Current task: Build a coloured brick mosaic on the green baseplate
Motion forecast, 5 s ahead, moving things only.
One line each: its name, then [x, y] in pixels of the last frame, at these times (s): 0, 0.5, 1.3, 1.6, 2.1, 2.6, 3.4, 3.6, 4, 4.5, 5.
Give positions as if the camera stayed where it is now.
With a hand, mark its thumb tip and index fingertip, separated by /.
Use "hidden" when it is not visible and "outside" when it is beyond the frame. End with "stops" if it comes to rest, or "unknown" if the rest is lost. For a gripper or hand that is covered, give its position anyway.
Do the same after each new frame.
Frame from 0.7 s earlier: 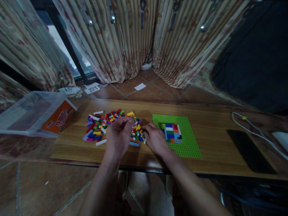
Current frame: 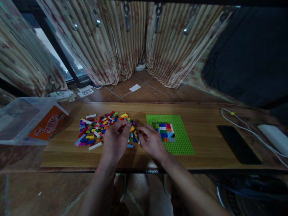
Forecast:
black brick: hidden [157, 137] [173, 138] stops
left hand: [130, 125]/[132, 126] [134, 126]/[135, 127] [142, 129]/[144, 131] [141, 129]/[143, 131] [144, 131]/[145, 132] [146, 131]/[146, 131] [99, 118]/[102, 118] [98, 119]/[100, 120] [87, 120]/[90, 121] [93, 128]/[97, 127] [103, 135]/[109, 129]
right hand: [141, 134]/[135, 130] [157, 137]/[155, 138] [174, 137]/[175, 142] [173, 137]/[175, 143] [172, 136]/[174, 142] [186, 128]/[183, 135] [138, 153]/[134, 153] [133, 146]/[130, 145] [125, 140]/[121, 132] [124, 137]/[123, 135] [129, 137]/[126, 138]

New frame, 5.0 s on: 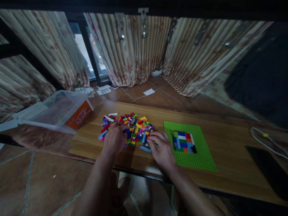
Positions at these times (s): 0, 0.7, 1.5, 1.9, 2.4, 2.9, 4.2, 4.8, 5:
lime green brick: hidden [134, 138] [158, 133] [182, 143] [201, 148] [194, 148] hidden [193, 150] [193, 150]
left hand: [125, 133]/[130, 128] [133, 136]/[136, 133] [159, 135]/[157, 134] [184, 144]/[181, 144] [189, 153]/[191, 151] [196, 158]/[195, 150] [200, 160]/[201, 154] [185, 142]/[185, 137] [164, 122]/[162, 121]
right hand: [151, 140]/[148, 140] [156, 138]/[152, 138] [164, 142]/[161, 136] [179, 147]/[179, 140] [201, 152]/[200, 145] [194, 152]/[193, 144] [196, 145]/[198, 138] [210, 141]/[204, 138] [211, 141]/[205, 137]

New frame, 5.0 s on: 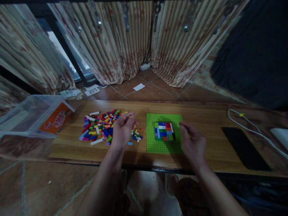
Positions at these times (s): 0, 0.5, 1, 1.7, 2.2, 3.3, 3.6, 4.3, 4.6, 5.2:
pink brick: hidden hidden hidden hidden hidden hidden hidden [132, 123] [147, 121] [184, 144]
small red brick: hidden hidden hidden hidden hidden [122, 159] [124, 174] hidden hidden hidden
left hand: [135, 116]/[136, 114] [110, 113]/[113, 112] [101, 116]/[103, 114] [94, 117]/[95, 115] [89, 119]/[90, 116] [90, 119]/[91, 115] [92, 119]/[93, 116] [101, 118]/[101, 117] [106, 117]/[107, 117] [140, 139]/[140, 137]
right hand: [182, 127]/[179, 125] [147, 144]/[144, 142] [137, 144]/[134, 145] [127, 136]/[124, 131] [128, 131]/[129, 133] [119, 129]/[121, 128] [121, 129]/[121, 129] [132, 124]/[129, 123] [148, 124]/[146, 121] [187, 149]/[185, 142]

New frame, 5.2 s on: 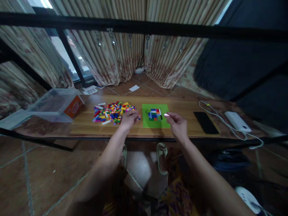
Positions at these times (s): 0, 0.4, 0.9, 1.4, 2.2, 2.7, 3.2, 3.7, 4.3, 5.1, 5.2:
pink brick: [166, 115] [169, 127] [168, 147] [173, 192] [157, 189] [158, 187] [163, 130] [158, 119] stops
left hand: [140, 114]/[140, 114] [158, 133]/[156, 132] [178, 156]/[171, 151] [186, 210]/[178, 198] [161, 199]/[158, 191] [159, 192]/[158, 187] [159, 135]/[159, 135] [155, 124]/[157, 119] [157, 125]/[159, 121] stops
right hand: [167, 116]/[167, 114] [175, 130]/[170, 128] [176, 156]/[169, 149] [182, 210]/[173, 193] [159, 204]/[152, 194] [158, 198]/[152, 188] [163, 132]/[160, 129] [158, 120]/[156, 117] [159, 120]/[156, 117] [160, 120]/[159, 116] [160, 120]/[158, 116]

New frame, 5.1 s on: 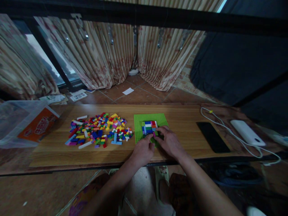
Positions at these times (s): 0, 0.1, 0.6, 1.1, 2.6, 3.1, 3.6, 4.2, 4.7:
long light blue brick: [115, 137] [115, 137] [115, 137] [115, 137] [115, 137] [115, 137] [115, 137] [115, 133] [114, 130]
left hand: [153, 144]/[155, 135] [153, 145]/[154, 135] [153, 145]/[154, 135] [153, 145]/[153, 135] [124, 127]/[126, 122] [117, 125]/[117, 121] [101, 123]/[100, 119] [114, 138]/[115, 134] [119, 132]/[122, 127]
right hand: [156, 136]/[154, 132] [156, 137]/[154, 132] [156, 137]/[153, 133] [159, 133]/[155, 127] [144, 137]/[155, 123] [150, 136]/[156, 121] [156, 138]/[157, 122] [142, 136]/[148, 121] [157, 126]/[160, 120]

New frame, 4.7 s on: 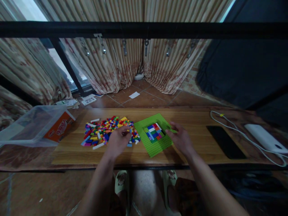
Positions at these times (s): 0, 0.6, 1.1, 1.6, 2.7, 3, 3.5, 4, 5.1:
long light blue brick: [126, 132] [150, 136] stops
small white brick: hidden hidden hidden hidden hidden [136, 142] [136, 143] hidden [163, 131]
left hand: [130, 134]/[132, 130] [150, 136]/[148, 133] [148, 136]/[147, 134] [150, 135]/[149, 134] [140, 129]/[139, 128] [117, 121]/[116, 122] [122, 122]/[121, 123] [129, 124]/[128, 124] [155, 142]/[148, 129]
right hand: [167, 129]/[169, 123] [152, 143]/[151, 139] [151, 141]/[152, 143] [155, 142]/[156, 143] [158, 138]/[154, 137] [147, 144]/[143, 144] [137, 145]/[135, 144] [138, 145]/[133, 143] [165, 133]/[160, 130]

